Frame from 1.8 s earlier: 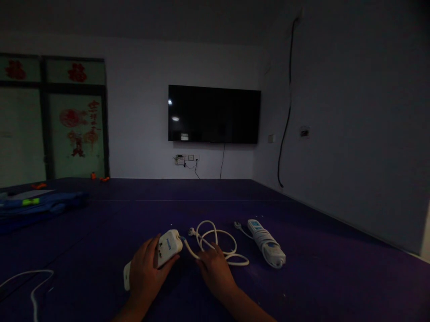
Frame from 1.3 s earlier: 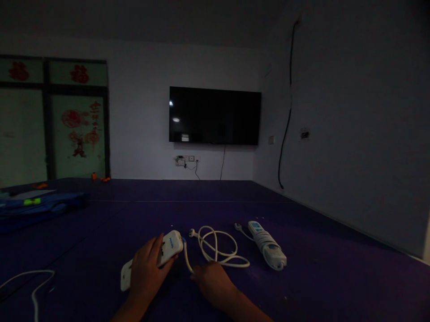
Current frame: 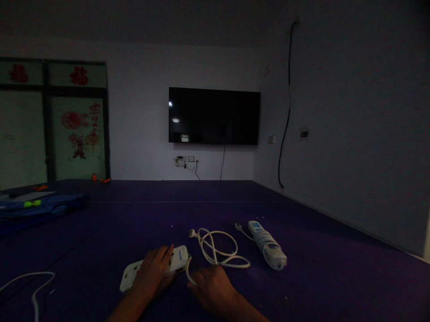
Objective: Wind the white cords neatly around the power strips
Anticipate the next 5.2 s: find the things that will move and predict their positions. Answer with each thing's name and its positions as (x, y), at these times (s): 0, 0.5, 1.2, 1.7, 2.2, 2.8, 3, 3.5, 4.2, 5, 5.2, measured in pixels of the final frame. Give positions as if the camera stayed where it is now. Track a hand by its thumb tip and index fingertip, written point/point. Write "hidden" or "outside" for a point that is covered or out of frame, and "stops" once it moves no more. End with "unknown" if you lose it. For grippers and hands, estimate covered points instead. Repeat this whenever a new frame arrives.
white power strip with cord: (155, 267) (161, 271) (174, 287) (176, 287) (171, 273) (165, 266) (161, 265) (158, 260) (135, 259) (171, 278) (173, 282)
left hand: (169, 268)/(176, 248) (169, 282)/(184, 255) (186, 310)/(195, 277) (186, 306)/(190, 271) (183, 282)/(178, 253) (177, 264)/(172, 245) (173, 259)/(169, 243) (170, 253)/(166, 239) (150, 246)/(147, 234) (187, 296)/(192, 265) (190, 307)/(192, 268)
right hand: (188, 285)/(191, 284) (199, 281)/(199, 274) (202, 270)/(195, 255) (194, 271)/(188, 251) unknown

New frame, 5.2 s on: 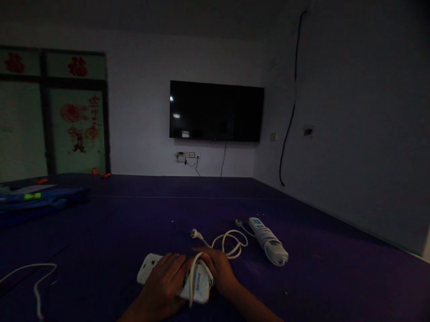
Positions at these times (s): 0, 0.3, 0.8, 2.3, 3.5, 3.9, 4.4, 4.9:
white power strip with cord: (174, 276) (171, 274) (175, 276) (173, 265) (174, 258) (173, 257) (168, 257) (166, 258)
left hand: (192, 301)/(193, 263) (191, 289)/(189, 251) (195, 298)/(189, 253) (191, 278)/(184, 238) (179, 252)/(177, 248) (177, 249)/(178, 246) (181, 250)/(175, 246) (184, 255)/(175, 242)
right hand: (201, 254)/(191, 253) (199, 255)/(191, 257) (191, 275)/(188, 270) (188, 278)/(189, 257) (192, 265)/(189, 251) (198, 265)/(188, 258) (193, 273)/(186, 269) (193, 277)/(192, 278)

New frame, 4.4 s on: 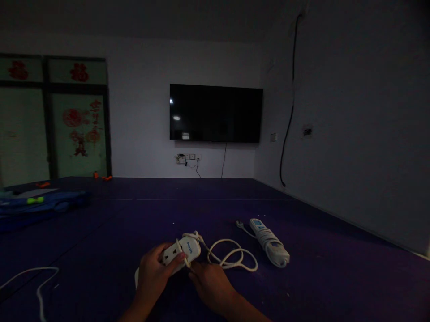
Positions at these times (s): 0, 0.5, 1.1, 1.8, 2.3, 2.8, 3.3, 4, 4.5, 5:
white power strip with cord: (170, 259) (168, 261) (173, 266) (170, 271) (164, 265) (151, 258) (161, 271) (183, 295) (183, 292) (182, 280)
left hand: (182, 252)/(177, 248) (186, 257)/(176, 244) (184, 267)/(183, 251) (188, 284)/(183, 258) (180, 273)/(176, 251) (167, 261)/(163, 248) (174, 290)/(176, 263) outside/(198, 283) outside/(195, 278) (194, 304)/(184, 256)
right hand: (194, 276)/(188, 272) (195, 279)/(194, 281) (193, 278)/(196, 280) (190, 284)/(195, 288) (195, 275)/(193, 272) (207, 260)/(202, 259) (199, 289)/(204, 278) (198, 267)/(201, 264) (197, 262)/(200, 271) (191, 270)/(188, 273)

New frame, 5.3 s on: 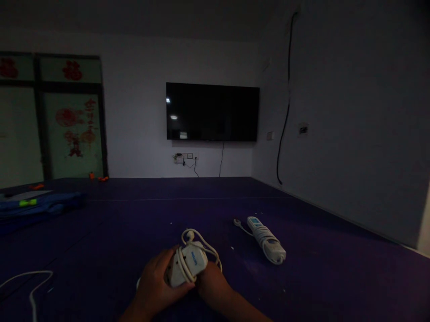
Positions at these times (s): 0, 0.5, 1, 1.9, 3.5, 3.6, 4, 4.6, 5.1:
white power strip with cord: (175, 271) (168, 262) (165, 265) (169, 281) (181, 278) (181, 276) (174, 259) (161, 254) (169, 266)
left hand: (188, 284)/(179, 249) (184, 265)/(172, 242) (178, 272)/(174, 245) (190, 319)/(189, 266) (195, 305)/(183, 249) (194, 297)/(182, 248) (185, 265)/(174, 241) (176, 253)/(163, 231) (180, 269)/(180, 239)
right hand: (192, 280)/(182, 275) (195, 274)/(190, 277) (185, 281)/(184, 285) (178, 315)/(189, 272) unknown

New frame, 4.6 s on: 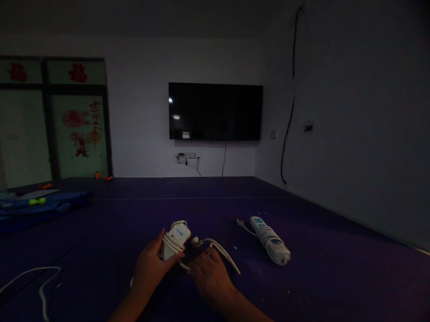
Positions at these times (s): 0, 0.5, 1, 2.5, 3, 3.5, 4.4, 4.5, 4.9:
white power strip with cord: (165, 252) (172, 265) (177, 281) (191, 298) (187, 287) (186, 280) (186, 273) stops
left hand: (179, 252)/(167, 230) (183, 268)/(183, 238) (199, 314)/(198, 265) outside/(203, 266) outside/(194, 262) (199, 318)/(195, 258) (198, 300)/(191, 248) (199, 305)/(191, 246) (199, 304)/(190, 243)
right hand: (187, 272)/(185, 268) (188, 280)/(192, 279) (185, 299)/(186, 267) (201, 270)/(204, 280) unknown

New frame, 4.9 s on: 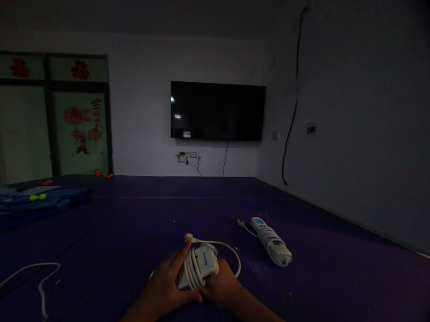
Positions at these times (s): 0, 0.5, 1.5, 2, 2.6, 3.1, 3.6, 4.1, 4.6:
white power strip with cord: (186, 271) (182, 262) (182, 264) (182, 264) (181, 264) (177, 261) (177, 262) (179, 265) (179, 265)
left hand: (199, 305)/(191, 242) (194, 278)/(185, 238) (194, 280)/(187, 240) (194, 280)/(187, 241) (194, 281)/(187, 242) (189, 272)/(182, 237) (188, 275)/(183, 239) (174, 280)/(184, 239) (174, 282)/(184, 242)

